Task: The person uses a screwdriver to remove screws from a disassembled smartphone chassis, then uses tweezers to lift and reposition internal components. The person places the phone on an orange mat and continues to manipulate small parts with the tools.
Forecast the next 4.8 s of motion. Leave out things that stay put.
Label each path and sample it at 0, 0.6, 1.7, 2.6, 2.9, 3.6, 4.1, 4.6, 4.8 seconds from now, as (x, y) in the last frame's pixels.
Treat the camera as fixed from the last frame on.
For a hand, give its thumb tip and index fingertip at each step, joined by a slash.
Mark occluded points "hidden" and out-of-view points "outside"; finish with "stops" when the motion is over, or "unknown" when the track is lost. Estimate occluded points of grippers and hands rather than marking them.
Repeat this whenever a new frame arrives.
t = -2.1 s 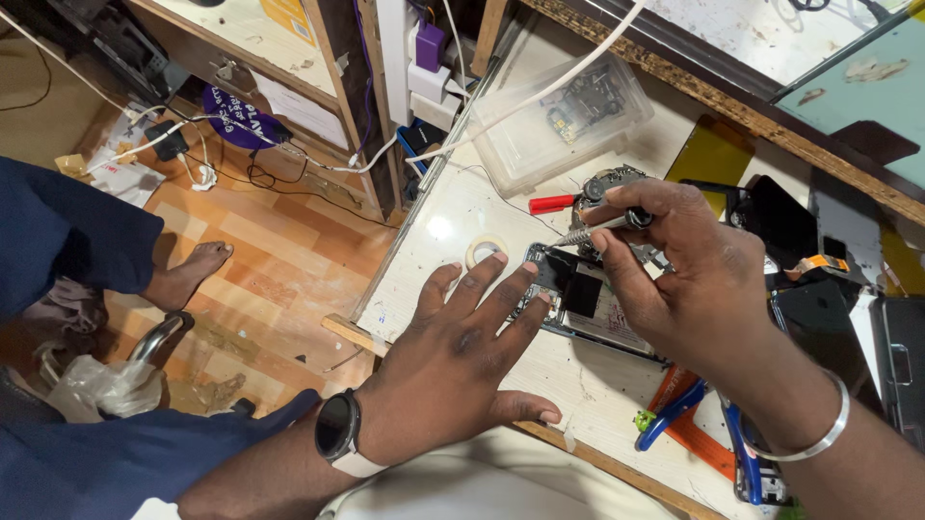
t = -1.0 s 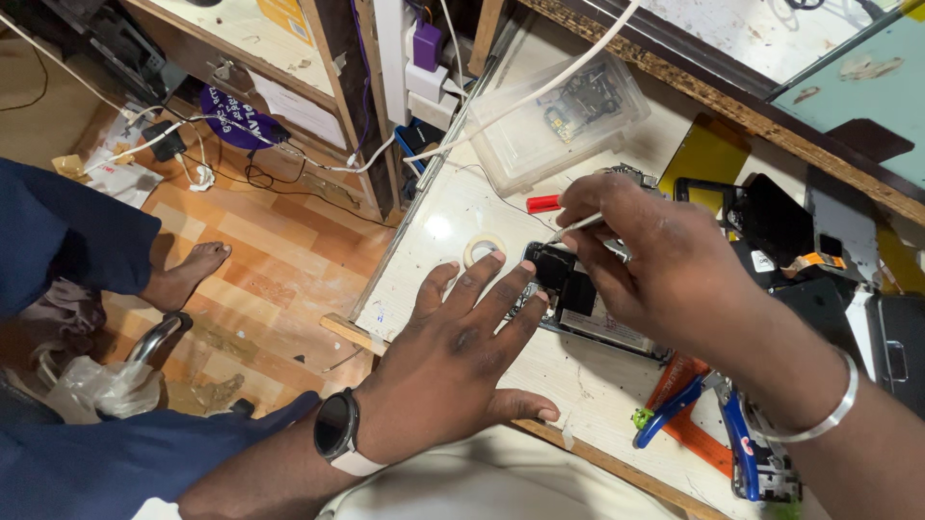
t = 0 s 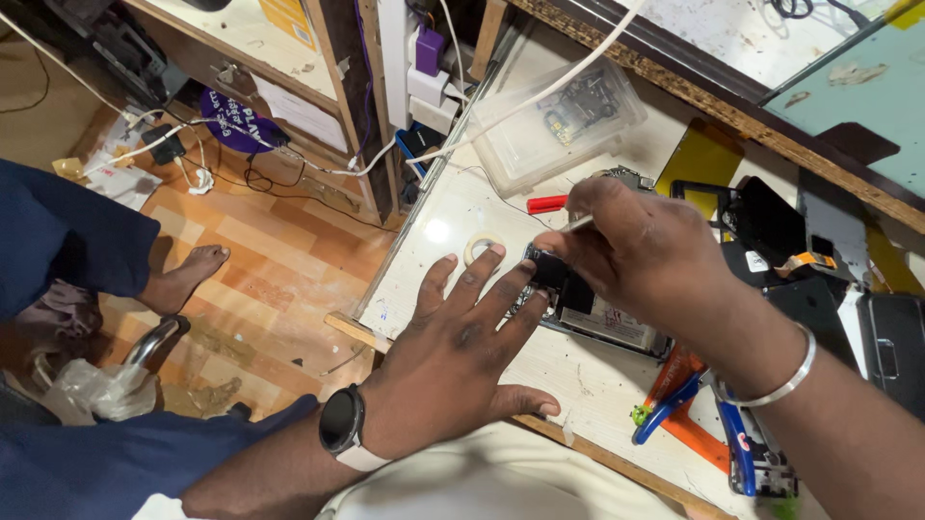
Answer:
silver precision screwdriver: (574, 225) (567, 219) (556, 217) (584, 211) (730, 197) (694, 175) (686, 172) stops
left hand: (554, 410)/(534, 300) (549, 409)/(533, 298) (541, 400)/(526, 289) (538, 402)/(523, 292) (531, 405)/(507, 286) (568, 163)/(570, 144) (569, 165)/(550, 160) (602, 177)/(603, 160) (595, 170)/(594, 164)
right hand: (553, 244)/(578, 203) (539, 240)/(562, 197) (545, 238)/(561, 208) (553, 222)/(572, 201) (706, 205)/(753, 163) (669, 178)/(704, 153) (671, 174)/(715, 144) stops

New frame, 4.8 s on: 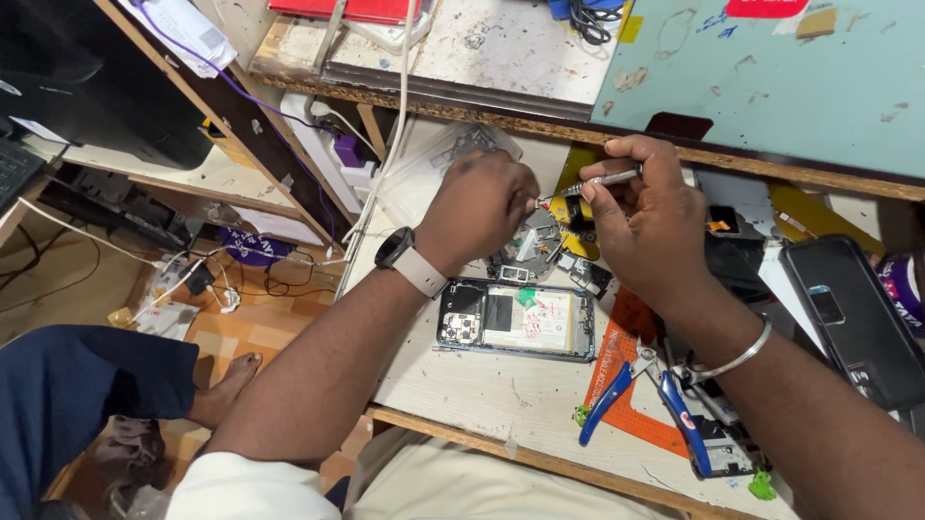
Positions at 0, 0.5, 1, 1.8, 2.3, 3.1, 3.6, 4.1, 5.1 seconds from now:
silver precision screwdriver: (600, 181) (597, 182) (598, 182) (608, 182) (604, 184) (619, 179) (646, 171) (650, 174) (658, 169)
left hand: (533, 202)/(530, 198) (531, 200)/(530, 195) (509, 201)/(513, 199) (500, 202)/(499, 193) (491, 206)/(505, 197) (523, 181)/(513, 169) (532, 173)/(524, 174) (559, 194)/(543, 188) (572, 198)/(546, 185)
right hand: (589, 185)/(615, 149) (585, 187)/(610, 154) (588, 187)/(612, 153) (593, 189)/(618, 153) (591, 188)/(614, 153) (601, 177)/(632, 150) (635, 179)/(678, 149) (640, 189)/(683, 152) (653, 183)/(686, 150)

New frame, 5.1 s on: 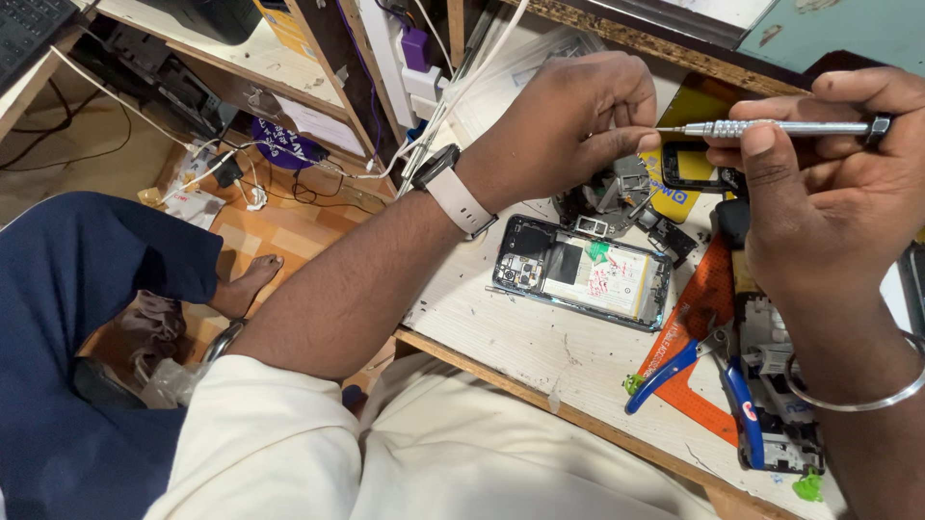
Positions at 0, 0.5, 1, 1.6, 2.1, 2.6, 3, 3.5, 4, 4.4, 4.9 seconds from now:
silver precision screwdriver: (776, 129) (770, 137) (593, 263) (593, 272) (586, 277) (567, 278) (569, 284) (572, 278) (563, 283) (734, 243) (777, 275)
left hand: (658, 147)/(632, 126) (585, 191)/(602, 117) (513, 373)/(518, 298) (522, 371)/(522, 295) (521, 371)/(521, 295) (525, 368)/(521, 297) (527, 366)/(525, 295) (525, 361)/(522, 294) (523, 359)/(522, 297) (508, 367)/(508, 303) (537, 286)/(539, 257)
right hand: (763, 144)/(822, 110) (745, 139)/(819, 92) (584, 277)/(599, 223) (584, 287)/(594, 239) (569, 297)/(576, 253) (561, 310)/(555, 261) (568, 310)/(563, 271) (563, 302)/(565, 261) (572, 302)/(556, 274) (730, 256)/(771, 191) (767, 273)/(814, 246)

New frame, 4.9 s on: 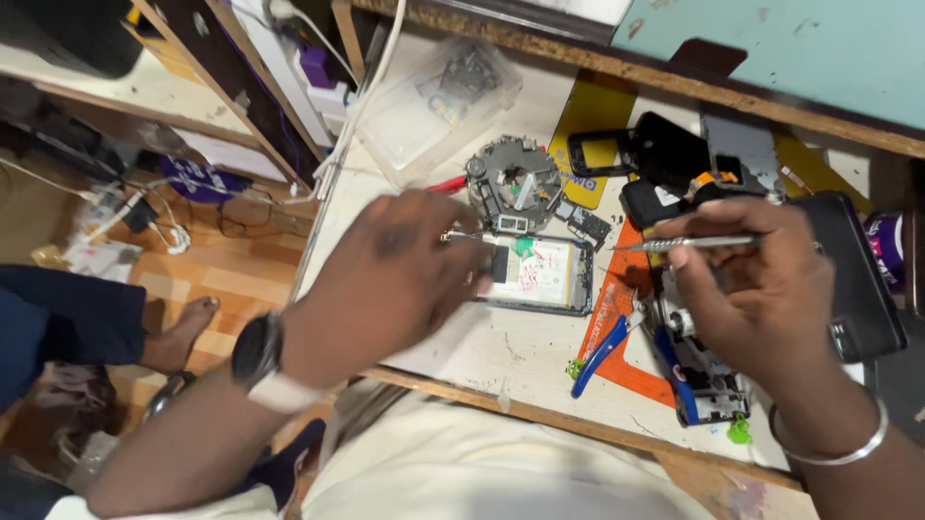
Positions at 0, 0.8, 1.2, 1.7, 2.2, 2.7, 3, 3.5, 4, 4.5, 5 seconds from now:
silver precision screwdriver: (691, 243) (665, 254) (659, 255) (656, 256) (657, 256) (652, 257) stops
left hand: (477, 290)/(475, 260) (467, 125)/(467, 119) (487, 144)/(476, 144) (485, 140)/(481, 138) (478, 139)/(472, 139) (495, 146)/(468, 143) (473, 136)/(466, 138) (482, 146)/(462, 145) (472, 137)/(462, 136) (481, 149)/(463, 149) (477, 131)/(468, 130)
right hand: (683, 242)/(716, 212) (653, 258)/(689, 227) (646, 264)/(675, 231) (645, 264)/(674, 231) (644, 266)/(676, 230) stops

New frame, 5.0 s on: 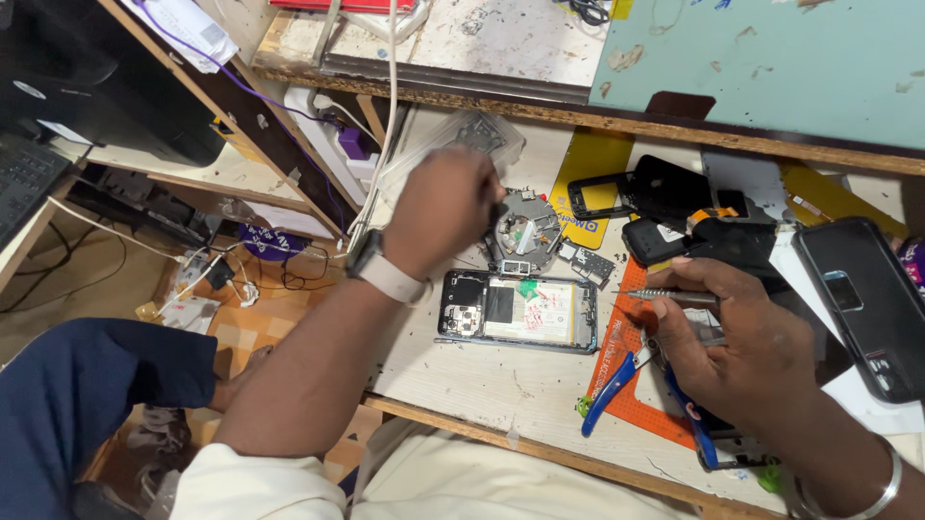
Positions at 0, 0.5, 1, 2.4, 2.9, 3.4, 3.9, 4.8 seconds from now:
silver precision screwdriver: (669, 295) (670, 297) (669, 297) (681, 322) (678, 321) (681, 323) (668, 299) (660, 290)
left hand: (496, 184)/(488, 184) (513, 197)/(495, 202) (506, 197)/(522, 191) (588, 286)/(599, 288) (591, 291)/(601, 294) (595, 292)/(601, 295) (533, 300)/(545, 280) (528, 369)/(574, 312)
right hand: (660, 307)/(690, 268) (659, 309)/(687, 268) (660, 310)/(689, 269) (680, 342)/(723, 302) (675, 340)/(720, 302) (674, 339)/(717, 301) (657, 312)/(701, 262) (655, 300)/(687, 255)

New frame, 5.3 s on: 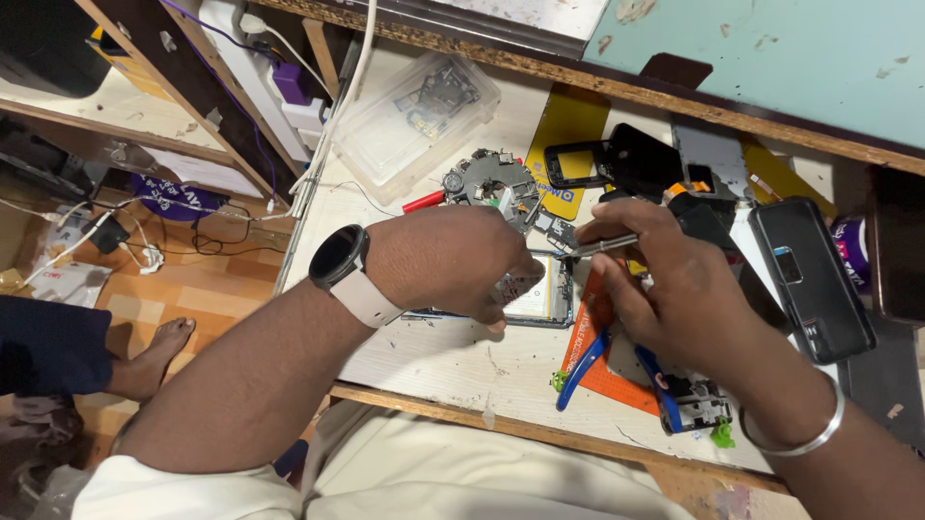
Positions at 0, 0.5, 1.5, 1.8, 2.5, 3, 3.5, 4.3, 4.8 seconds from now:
silver precision screwdriver: (601, 246) (595, 233) (590, 230) (588, 230) (575, 242) (582, 235) (575, 231) (667, 223) (644, 236)
left hand: (495, 337)/(504, 297) (502, 326)/(511, 287) (502, 328)/(525, 285) (501, 327)/(521, 279) (501, 326)/(514, 284) (503, 326)/(517, 280) (498, 323)/(523, 275) (448, 159)/(447, 155) (436, 145)/(434, 152)
right hand: (597, 268)/(608, 220) (580, 260)/(591, 209) (562, 238)/(591, 206) (566, 244)/(592, 211) (561, 267)/(562, 230) (559, 255)/(578, 213) (572, 259)/(580, 195) (653, 224)/(693, 189) (631, 243)/(665, 205)

